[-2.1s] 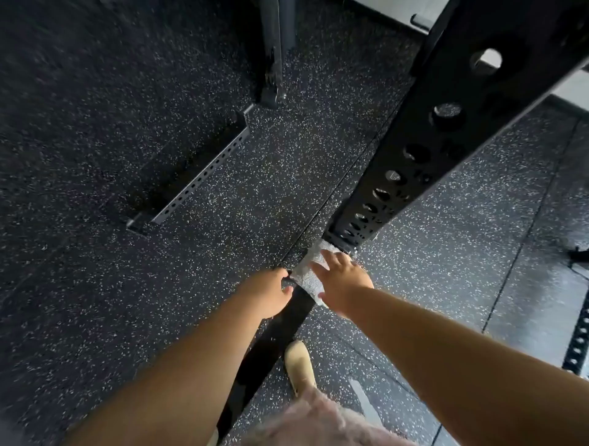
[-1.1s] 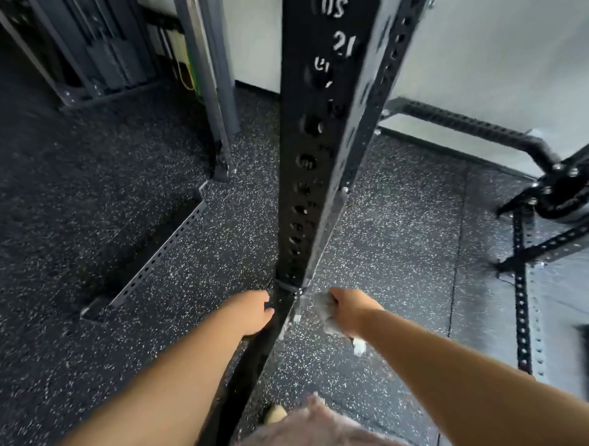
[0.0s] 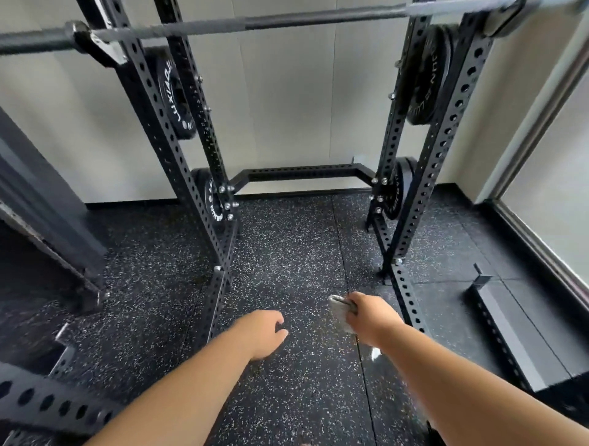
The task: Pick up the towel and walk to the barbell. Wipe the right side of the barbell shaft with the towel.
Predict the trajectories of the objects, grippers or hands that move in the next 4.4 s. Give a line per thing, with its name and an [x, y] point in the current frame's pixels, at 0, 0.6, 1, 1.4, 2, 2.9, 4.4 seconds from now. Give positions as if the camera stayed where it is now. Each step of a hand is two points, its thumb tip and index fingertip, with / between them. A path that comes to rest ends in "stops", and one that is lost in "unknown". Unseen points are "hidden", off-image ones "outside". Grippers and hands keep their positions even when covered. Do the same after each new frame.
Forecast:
small gray towel: [342, 313] [364, 258] [376, 228] [394, 212] [419, 189] [469, 75] outside
left hand: [286, 328]/[283, 319] [324, 252]/[322, 251] [352, 216]/[351, 217] [372, 203]/[369, 204] [403, 189]/[398, 191] [462, 76]/[455, 78] outside/[504, 7]
right hand: [348, 310]/[347, 313] [372, 250]/[369, 253] [384, 217]/[382, 224] [401, 205]/[398, 209] [427, 184]/[423, 187] [476, 66]/[474, 68] outside

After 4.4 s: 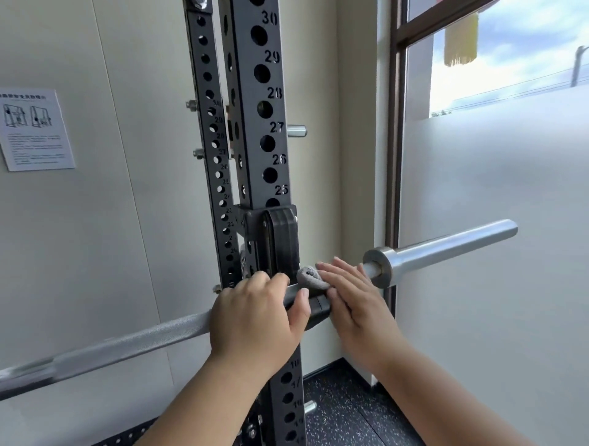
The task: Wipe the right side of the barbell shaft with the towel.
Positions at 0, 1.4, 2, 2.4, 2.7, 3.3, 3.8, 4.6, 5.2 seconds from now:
small gray towel: [314, 279] [333, 272] [341, 273] [350, 273] [318, 278] [325, 279] [372, 257] [409, 244] [410, 253]
left hand: [303, 288]/[284, 301] [311, 297]/[282, 294] [312, 297]/[282, 292] [311, 297]/[282, 293] [311, 297]/[282, 293] [313, 299]/[283, 293] [327, 291]/[306, 278] [414, 258]/[382, 243] [394, 256]/[387, 244]
right hand: [332, 286]/[315, 272] [347, 275]/[342, 264] [352, 298]/[345, 266] [375, 289]/[364, 259] [336, 296]/[326, 267] [354, 287]/[335, 263] [361, 279]/[356, 258] [406, 268]/[393, 241] [416, 277]/[396, 247]

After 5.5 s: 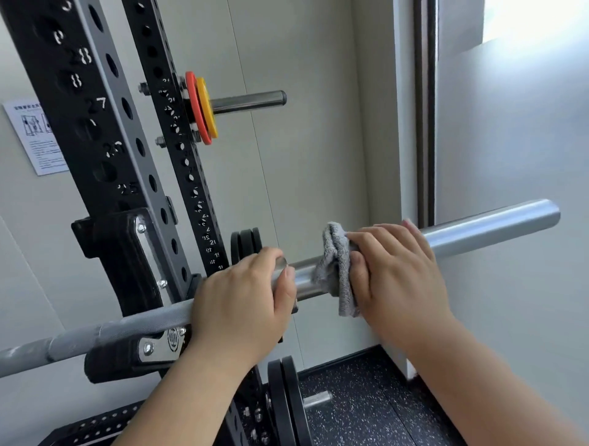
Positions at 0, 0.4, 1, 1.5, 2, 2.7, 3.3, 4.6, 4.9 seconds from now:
small gray towel: [339, 267] [330, 277] [363, 261] [413, 247] [441, 238] [479, 221] [483, 217] [453, 230] [473, 220]
left hand: [287, 268]/[281, 261] [275, 259]/[279, 253] [297, 268]/[288, 264] [327, 282]/[313, 269] [396, 231]/[369, 253] [413, 245]/[390, 254] [414, 246]/[392, 251] [418, 264]/[387, 241] [420, 243]/[385, 253]
right hand: [357, 252]/[352, 246] [342, 267]/[339, 247] [371, 247]/[372, 235] [429, 240]/[423, 219] [462, 232]/[456, 209] [496, 213]/[488, 201] [492, 216]/[482, 204] [471, 229]/[460, 209] [494, 210]/[481, 210]

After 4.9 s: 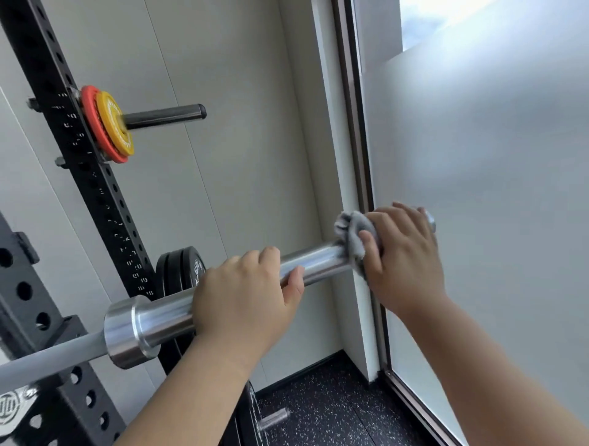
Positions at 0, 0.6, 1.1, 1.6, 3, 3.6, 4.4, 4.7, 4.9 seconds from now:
small gray towel: [355, 236] [320, 248] [276, 268] [223, 294] [131, 326] [127, 324] [97, 305] outside [27, 361]
left hand: [293, 267]/[266, 278] [262, 292]/[235, 271] [260, 337]/[239, 280] [186, 338]/[165, 298] [123, 388]/[119, 336] [105, 384]/[83, 343] outside/[75, 360] outside outside
right hand: [368, 226]/[365, 224] [335, 235]/[331, 241] [283, 257]/[283, 250] [230, 292]/[234, 269] [132, 299]/[152, 309] [129, 302]/[139, 310] [56, 323]/[75, 327] outside/[11, 345] [22, 376]/[46, 345]

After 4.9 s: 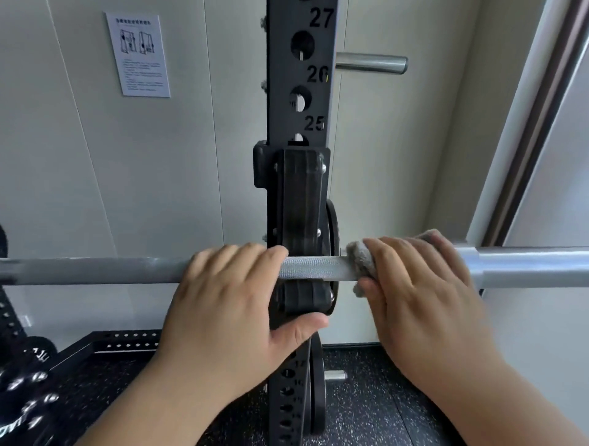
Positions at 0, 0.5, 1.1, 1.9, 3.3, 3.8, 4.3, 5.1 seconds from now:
small gray towel: [364, 259] [364, 265] [352, 269] [312, 252] [219, 266] [179, 279] [167, 278] [148, 277]
left hand: [321, 303]/[271, 261] [317, 303]/[266, 259] [317, 303]/[267, 258] [298, 313]/[268, 254] [224, 315]/[209, 260] [174, 321]/[160, 257] [162, 340]/[140, 257] [139, 321]/[112, 252]
right hand: [372, 272]/[373, 251] [370, 283]/[372, 243] [381, 273]/[366, 249] [304, 246]/[333, 262] [214, 244]/[232, 270] [177, 274]/[187, 265] [169, 277]/[180, 258] [113, 299]/[173, 275]

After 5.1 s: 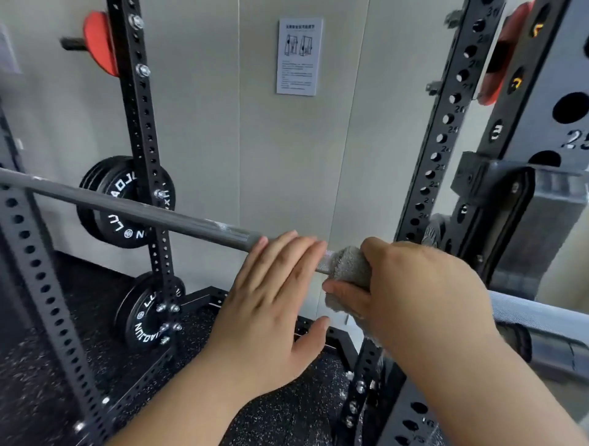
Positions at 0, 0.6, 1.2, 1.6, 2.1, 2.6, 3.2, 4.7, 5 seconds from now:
small gray towel: [350, 274] [325, 267] [280, 251] [220, 237] [197, 231] [213, 235] [154, 216] [35, 192] [6, 184]
left hand: [325, 309]/[315, 241] [230, 286]/[217, 218] [187, 255]/[183, 210] [167, 252]/[177, 209] [167, 256]/[174, 208] [181, 256]/[176, 208] [117, 225]/[124, 190] [11, 200]/[23, 171] [20, 207]/[16, 169]
right hand: [317, 286]/[375, 279] [308, 277]/[358, 277] [248, 253]/[303, 246] [205, 249]/[237, 222] [193, 244]/[207, 228] [199, 242]/[231, 238] [127, 221]/[165, 208] [40, 204]/[44, 174] outside/[37, 181]

